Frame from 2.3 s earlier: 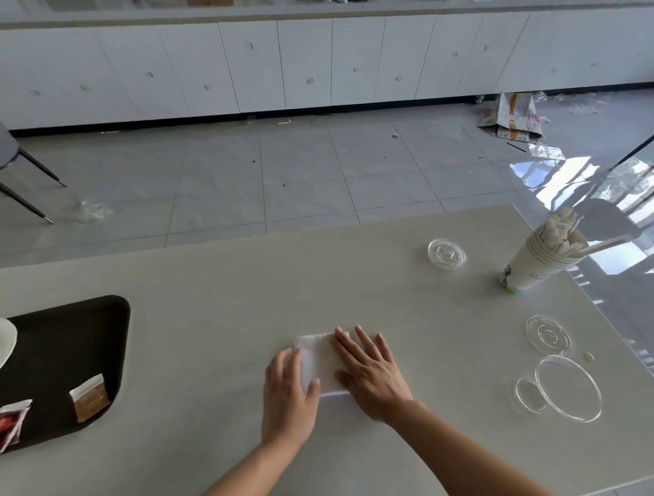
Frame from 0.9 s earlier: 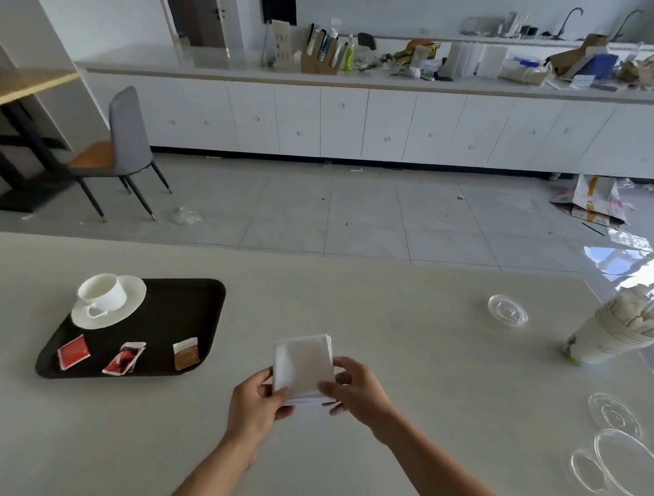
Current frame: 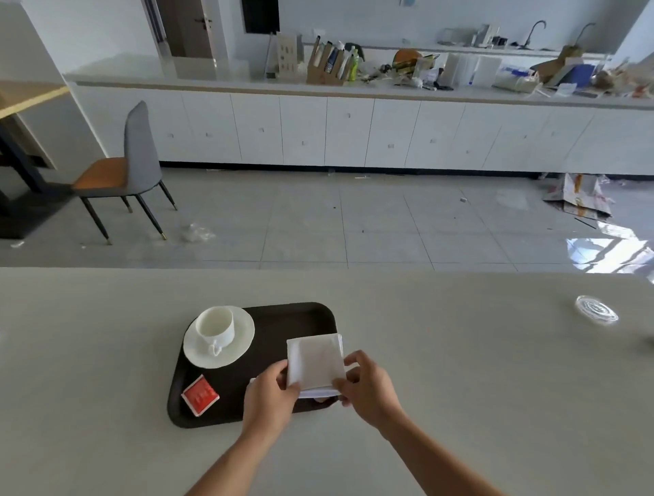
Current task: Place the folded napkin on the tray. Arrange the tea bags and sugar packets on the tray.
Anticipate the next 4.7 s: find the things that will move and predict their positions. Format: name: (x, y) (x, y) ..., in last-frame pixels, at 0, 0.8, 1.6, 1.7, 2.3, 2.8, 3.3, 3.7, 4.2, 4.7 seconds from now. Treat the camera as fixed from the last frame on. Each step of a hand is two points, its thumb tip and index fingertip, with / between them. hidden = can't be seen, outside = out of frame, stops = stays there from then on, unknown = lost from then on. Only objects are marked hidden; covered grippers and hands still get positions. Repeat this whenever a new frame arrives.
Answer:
white folded napkin: (316, 365) (298, 328) stops
red tea bag: (200, 395) (200, 395) (200, 395) (200, 395) (200, 395) (203, 393) (222, 390) stops
red and black tea bag: (265, 400) (265, 400) (265, 400) (265, 400) (265, 400) (259, 398) (236, 398) stops
brown sugar packet: hidden hidden hidden hidden hidden hidden hidden hidden (265, 391) (284, 388)
left hand: (299, 384)/(297, 363) (284, 340)/(284, 330) (287, 353)/(287, 341) (288, 354)/(287, 343) (267, 357)/(271, 345) (208, 429)/(206, 409) (218, 420)/(233, 396) (219, 400)/(213, 378) stops
right hand: (339, 381)/(344, 371) (317, 337)/(319, 332) (319, 342)/(320, 337) (317, 341)/(318, 334) (319, 344)/(317, 326) (273, 391)/(275, 389) (242, 402)/(245, 394) (247, 397)/(246, 385) (272, 398)/(272, 377) (287, 395)/(277, 371)

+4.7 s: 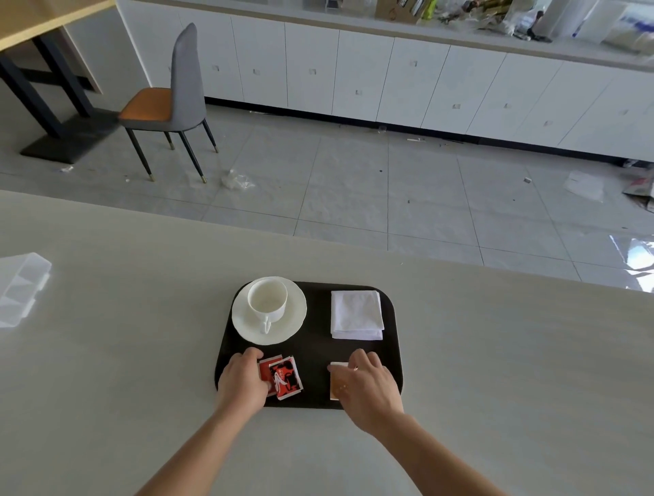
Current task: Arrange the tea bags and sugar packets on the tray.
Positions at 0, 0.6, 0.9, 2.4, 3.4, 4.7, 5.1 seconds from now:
red and black tea bag: (285, 377) (286, 377) (286, 377) (308, 373) (306, 373) (332, 380) (332, 381)
brown sugar packet: (338, 381) (353, 379) (361, 378) stops
left hand: (269, 382)/(260, 353) (264, 378)/(260, 354) (264, 377)/(265, 355) (309, 368)/(303, 359) (304, 368)/(291, 362) (328, 372)/(318, 360) (325, 374)/(317, 360)
right hand: (339, 388)/(330, 360) (325, 387)/(319, 367) (301, 391)/(294, 373) (316, 372)/(307, 356) (320, 373)/(318, 370) (380, 374)/(371, 351) (381, 355)/(377, 357)

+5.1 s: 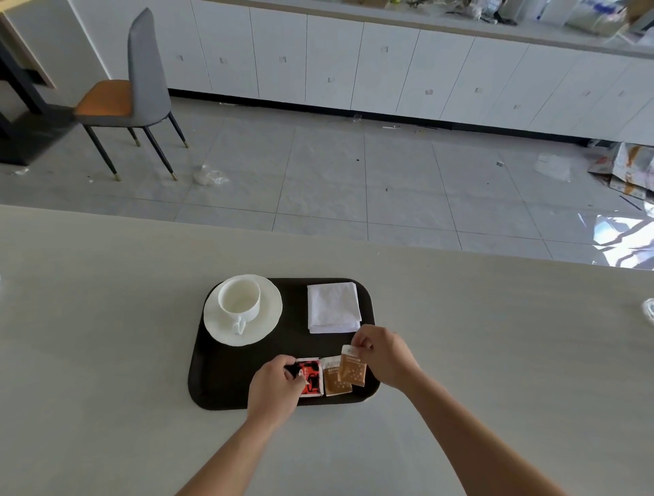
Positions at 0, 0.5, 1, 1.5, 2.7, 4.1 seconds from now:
brown sugar packet: (353, 366) (337, 377) stops
right hand: (359, 347)/(355, 349) (348, 368)/(348, 354) (346, 366)/(344, 348) (352, 367)/(349, 350) (349, 361)/(340, 354) (353, 357)/(350, 342)

